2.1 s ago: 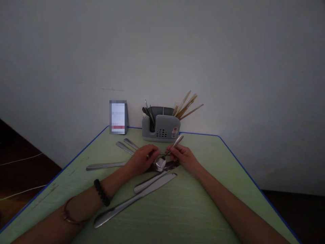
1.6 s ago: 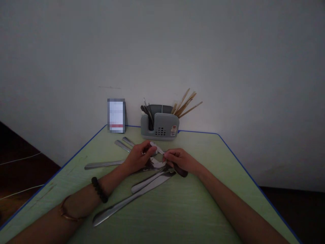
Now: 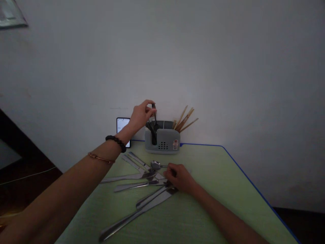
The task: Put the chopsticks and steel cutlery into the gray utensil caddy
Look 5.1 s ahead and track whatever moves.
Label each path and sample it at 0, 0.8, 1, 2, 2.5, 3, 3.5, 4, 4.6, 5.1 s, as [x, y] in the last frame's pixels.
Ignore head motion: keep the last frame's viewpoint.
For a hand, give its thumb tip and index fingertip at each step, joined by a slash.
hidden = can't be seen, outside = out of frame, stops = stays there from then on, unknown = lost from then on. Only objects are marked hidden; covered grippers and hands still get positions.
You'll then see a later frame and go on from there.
steel spoon: [155, 119] [155, 131] hidden hidden hidden hidden hidden hidden hidden hidden
steel spoon: [163, 166] [163, 166] [163, 166] [168, 167] [166, 168] [167, 163] [172, 158] [175, 158] [182, 157] [167, 163]
left hand: [156, 110]/[155, 104] [157, 123]/[157, 123] [152, 119]/[154, 116] [162, 170]/[163, 164] [160, 165]/[162, 165] [160, 162]/[161, 161] [160, 164]/[161, 152] [163, 171]/[166, 158] [162, 166]/[161, 165] [160, 160]/[159, 159]
right hand: [166, 172]/[171, 177] [165, 172]/[171, 177] [166, 172]/[171, 176] [175, 159]/[178, 165] [169, 164]/[176, 171] [169, 165]/[172, 168] [178, 155]/[182, 161] [178, 154]/[173, 155] [180, 152]/[176, 158] [168, 165]/[168, 173]

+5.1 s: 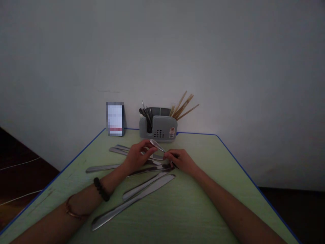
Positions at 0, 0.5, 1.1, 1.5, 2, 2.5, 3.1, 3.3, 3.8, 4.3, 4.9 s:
steel spoon: [164, 151] [149, 113] [153, 106] [152, 116] hidden hidden hidden hidden hidden hidden hidden
steel table knife: [135, 199] [135, 199] [135, 199] [135, 199] [135, 199] [135, 199] [138, 195] [158, 175] [169, 159] [180, 158] [183, 170]
steel table knife: [155, 178] [155, 178] [155, 178] [155, 178] [155, 178] [155, 178] [148, 178] [150, 173] [148, 169] [146, 164] hidden
steel table knife: [147, 170] [147, 170] [147, 170] [147, 170] [147, 170] [147, 170] [137, 172] [141, 166] hidden hidden hidden
left hand: [156, 148]/[155, 147] [136, 101]/[134, 101] [153, 96]/[153, 95] [153, 104]/[152, 105] [150, 111]/[147, 108] [150, 128]/[144, 133] [144, 151]/[147, 149] [146, 152]/[148, 152] [148, 157]/[151, 155] [152, 162]/[154, 161] [154, 166]/[157, 162]
right hand: [164, 153]/[164, 161] [166, 153]/[164, 152] [165, 154]/[166, 158] [166, 154]/[166, 159] [166, 154]/[166, 159] [168, 151]/[168, 156] [159, 178]/[154, 162] [168, 158]/[166, 152] [161, 165]/[163, 159] [162, 164]/[162, 159] [157, 167]/[166, 164]

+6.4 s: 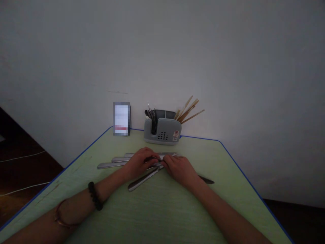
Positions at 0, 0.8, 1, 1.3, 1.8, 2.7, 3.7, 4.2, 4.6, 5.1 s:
steel table knife: [185, 170] [152, 139] [149, 114] [146, 76] [161, 109] [156, 112] stops
steel table knife: [151, 174] [154, 172] [154, 172] [154, 172] [154, 172] [154, 172] [152, 172] [156, 164] stops
steel table knife: [149, 155] [151, 153] [151, 153] [151, 153] [151, 153] [151, 153] [150, 154] [156, 156] [157, 156] [151, 154]
left hand: [157, 159]/[159, 156] [145, 127]/[145, 125] [135, 94]/[132, 95] [143, 57]/[140, 51] [166, 100]/[164, 98] [151, 106]/[155, 98] [152, 157]/[155, 153] [154, 158]/[154, 155] [156, 167]/[159, 156] [156, 161]/[156, 152]
right hand: [162, 162]/[164, 161] [167, 153]/[171, 163] [166, 156]/[168, 160] [166, 158]/[166, 162] [166, 159]/[166, 163] [166, 159]/[166, 163] [159, 165]/[162, 151] [168, 159]/[173, 158] [166, 162]/[168, 150] [166, 162]/[166, 158]

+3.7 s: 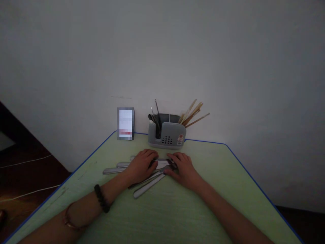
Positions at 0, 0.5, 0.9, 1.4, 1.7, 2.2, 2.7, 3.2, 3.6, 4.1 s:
steel table knife: [157, 178] [161, 169] [162, 168] [163, 169] [164, 169] [164, 177] stops
steel table knife: [135, 169] [136, 168] [137, 167] [136, 166] [136, 165] [135, 163] [146, 168] [151, 169] stops
steel table knife: [154, 159] [160, 161] [161, 161] [156, 159] [159, 158] [163, 153] [165, 150] [159, 148] stops
left hand: [157, 162]/[160, 158] [159, 163]/[158, 160] [161, 173]/[164, 162] [161, 166]/[161, 156] [160, 161]/[160, 157] [156, 157]/[159, 154] [158, 156]/[160, 156] [144, 138]/[144, 139] [144, 140]/[145, 140] [145, 141]/[144, 142]
right hand: [165, 170]/[166, 155] [173, 164]/[178, 163] [171, 168]/[173, 155] [171, 167]/[171, 164] [176, 159]/[175, 162] [183, 152]/[180, 156] [187, 149]/[184, 156] [179, 155]/[176, 155] [180, 153]/[177, 151] [176, 158]/[175, 158]

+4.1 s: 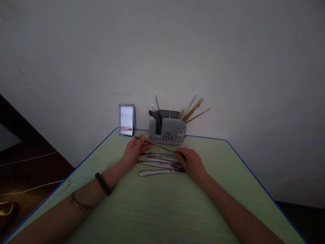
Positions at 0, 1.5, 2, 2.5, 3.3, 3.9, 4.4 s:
steel table knife: [160, 146] [152, 93] [163, 106] [160, 108] [158, 110] stops
left hand: [146, 136]/[145, 138] [150, 83]/[148, 80] [165, 103]/[162, 81] [164, 106]/[160, 87] [154, 101]/[155, 90] [154, 158]/[157, 151] [155, 160]/[160, 150]
right hand: [176, 153]/[175, 153] [174, 154]/[174, 159] [174, 154]/[174, 159] [174, 154]/[174, 159] [174, 154]/[173, 159] [174, 155]/[173, 157] [168, 166]/[166, 155]

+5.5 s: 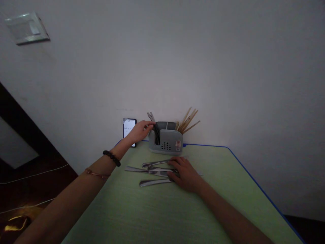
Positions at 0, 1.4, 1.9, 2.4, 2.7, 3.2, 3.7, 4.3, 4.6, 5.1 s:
steel table knife: [166, 161] [166, 169] [169, 169] [167, 166] [167, 157] [162, 157] stops
left hand: [152, 127]/[155, 126] [161, 170]/[162, 162] [161, 168]/[161, 169] [160, 167]/[162, 164] [156, 158]/[158, 156] [151, 151]/[146, 145] [150, 150]/[151, 150] [150, 149]/[149, 152] stops
right hand: [169, 173]/[168, 164] [170, 168]/[176, 172] [177, 161]/[181, 166] [173, 164]/[178, 166] [176, 161]/[178, 153] [174, 163]/[176, 165] [175, 162]/[175, 158] [175, 162]/[176, 165] [176, 161]/[176, 159] [178, 163]/[178, 162]

